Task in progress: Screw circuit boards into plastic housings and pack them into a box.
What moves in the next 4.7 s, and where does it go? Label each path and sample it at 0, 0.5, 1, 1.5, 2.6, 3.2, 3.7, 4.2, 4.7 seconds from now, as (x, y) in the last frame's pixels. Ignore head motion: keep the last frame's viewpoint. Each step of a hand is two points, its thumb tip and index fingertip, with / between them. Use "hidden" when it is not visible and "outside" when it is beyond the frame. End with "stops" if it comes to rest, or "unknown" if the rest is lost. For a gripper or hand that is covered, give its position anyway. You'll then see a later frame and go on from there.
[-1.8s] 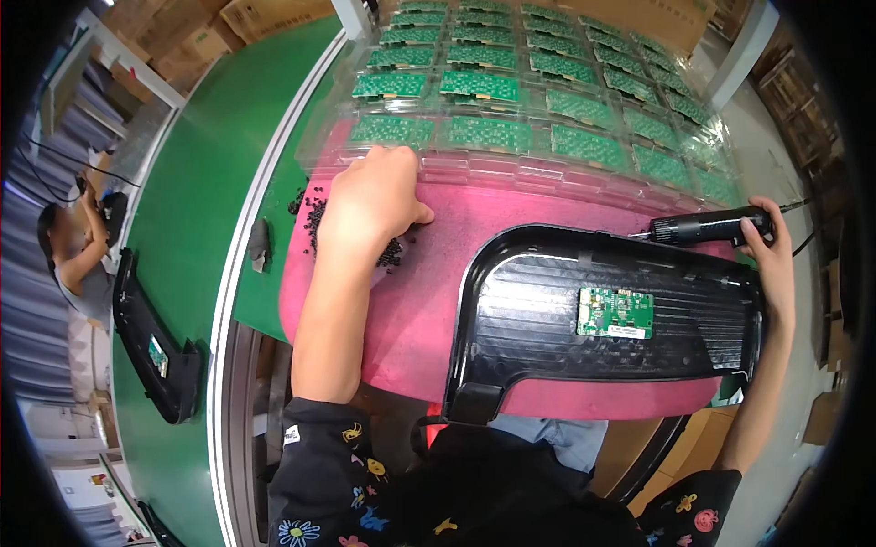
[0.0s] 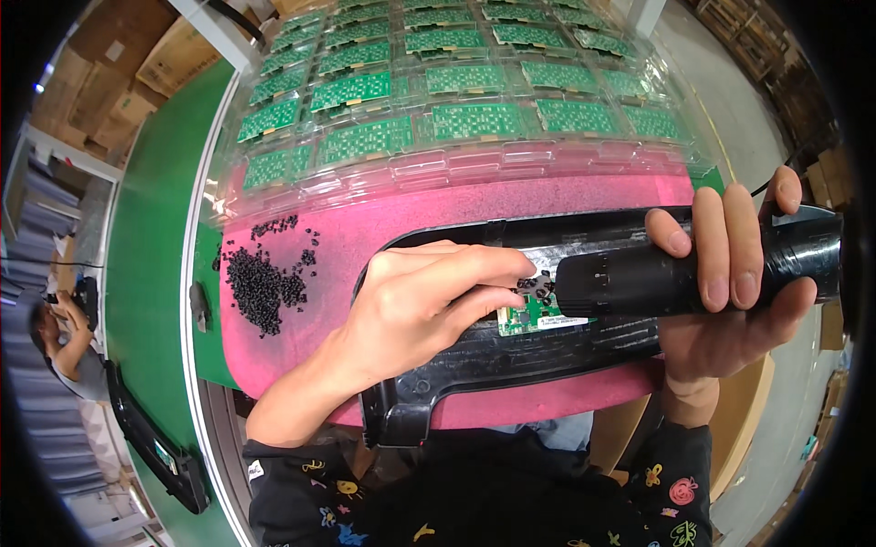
black electric screwdriver: (691, 273) (699, 293) (704, 300) (737, 243) (728, 238) (695, 282) (730, 302) (750, 265) (748, 293)
handful of small black screws: (531, 286) (529, 299) (537, 311) hidden hidden (529, 301) hidden hidden hidden
left hand: (516, 298)/(520, 264) (513, 306)/(533, 267) (517, 319)/(524, 303) (506, 315)/(503, 310) (475, 310)/(511, 295) (512, 306)/(532, 276) (500, 287)/(499, 267) (498, 270)/(494, 264) (505, 291)/(509, 278)
right hand: (812, 291)/(780, 190) (810, 328)/(788, 206) (806, 321)/(787, 240) (752, 254)/(727, 194) (693, 235)/(680, 184) (769, 296)/(751, 220) (766, 334)/(738, 237) (731, 315)/(706, 232) (756, 341)/(717, 259)

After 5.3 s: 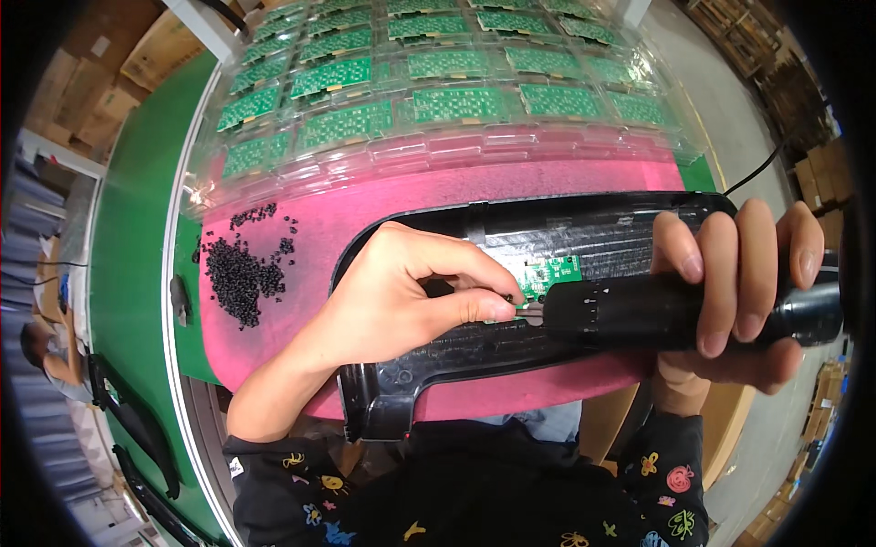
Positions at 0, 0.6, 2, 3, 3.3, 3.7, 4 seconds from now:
black electric screwdriver: (691, 309) (686, 318) (641, 199) (670, 259) (665, 263) (657, 297) (652, 307)
black plastic housing: (523, 294) (523, 294) (513, 302) (523, 298) (517, 297) (506, 299) (487, 309)
green circuit board: (539, 283) (539, 283) (517, 294) (512, 291) (505, 291) (501, 294) (484, 302)
left hand: (504, 311)/(508, 298) (499, 311)/(507, 292) (459, 275)/(454, 261) (479, 291)/(483, 263) (469, 272)/(469, 249) (471, 259)/(468, 241) (468, 236)/(462, 215)
right hand: (779, 395)/(798, 275) (749, 438)/(800, 309) (533, 250)/(546, 184) (638, 308)/(620, 233) (598, 318)/(604, 236) (554, 371)/(588, 276) (516, 391)/(548, 308)

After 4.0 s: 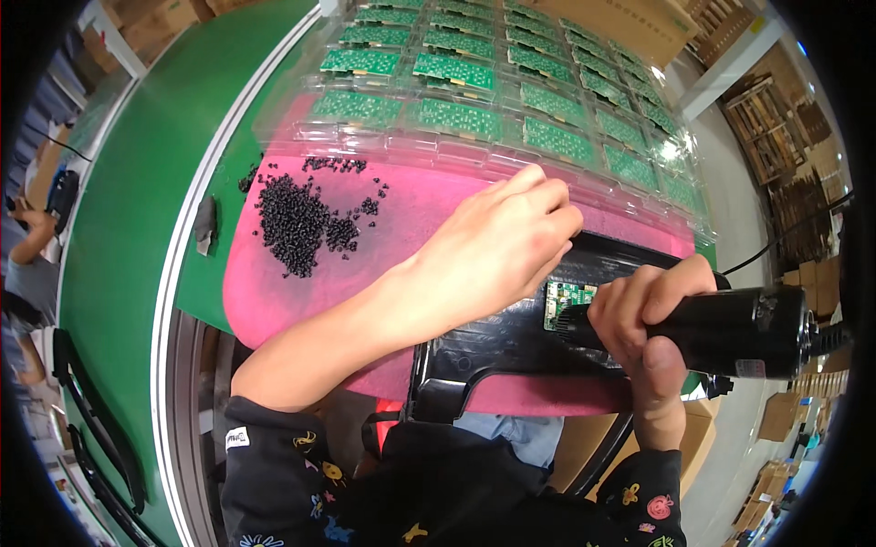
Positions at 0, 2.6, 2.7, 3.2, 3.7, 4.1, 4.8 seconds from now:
black electric screwdriver: (691, 328) (674, 230) stops
black plastic housing: (572, 312) hidden hidden (85, 318) stops
green circuit board: (572, 305) hidden hidden (92, 318) stops
black plastic housing: hidden (581, 423) (578, 426) (629, 406) (710, 361) (591, 338) (584, 321)
left hand: (560, 251)/(561, 232) (196, 69)/(167, 76) (146, 118)/(122, 129) (315, 114)/(324, 72) outside/(596, 533) outside (506, 243)/(509, 227)
right hand: (640, 355)/(661, 302) (559, 436)/(557, 435) (555, 437)/(553, 435) (568, 424)/(569, 427) (676, 436)/(684, 441) (659, 404)/(670, 410) (477, 99)/(472, 45)

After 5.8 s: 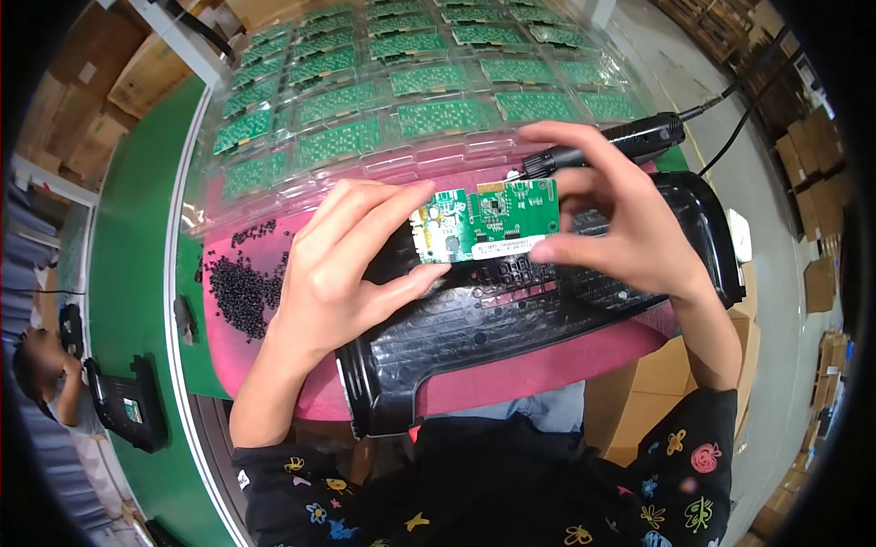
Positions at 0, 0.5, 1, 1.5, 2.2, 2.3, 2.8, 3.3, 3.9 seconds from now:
black electric screwdriver: (606, 146) (606, 146) (606, 146) (606, 146) (592, 123) (588, 110) (569, 195) (587, 232) (598, 258)
green circuit board: (486, 220) (517, 310) (512, 276) (511, 276) (498, 280) (500, 280) (492, 287) stops
left hand: (432, 265)/(425, 186) (468, 349)/(474, 289) (466, 328)/(470, 262) (465, 323)/(472, 258) (468, 308)/(464, 247) (469, 302)/(462, 244) (457, 279)/(437, 239) (443, 286)/(439, 266) (445, 279)/(432, 261)
right hand: (535, 247)/(525, 158) (568, 331)/(560, 274) (558, 302)/(556, 244) (562, 300)/(559, 242) (637, 90)/(671, 64) (563, 109)/(584, 66) (646, 154)/(607, 95) (629, 244)/(609, 157) (624, 287)/(611, 146)

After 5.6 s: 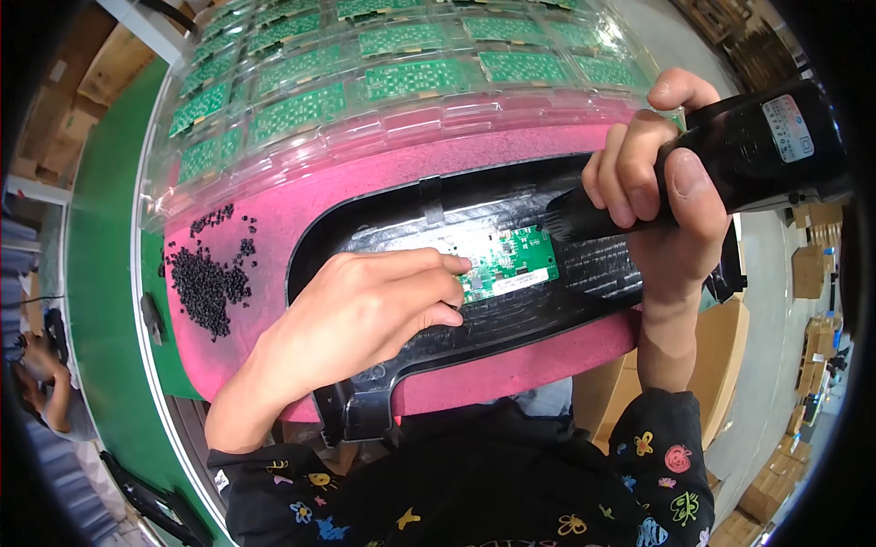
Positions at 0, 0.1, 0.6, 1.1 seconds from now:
black electric screwdriver: (698, 171) (695, 171) (682, 156) (655, 244)
left hand: (453, 320)/(440, 301) (449, 319)/(437, 304) (457, 315)/(439, 305) (459, 299)/(456, 284)
right hand: (688, 142)/(646, 69) (668, 138)/(627, 71) (663, 138)/(604, 43) (767, 266)/(748, 147)

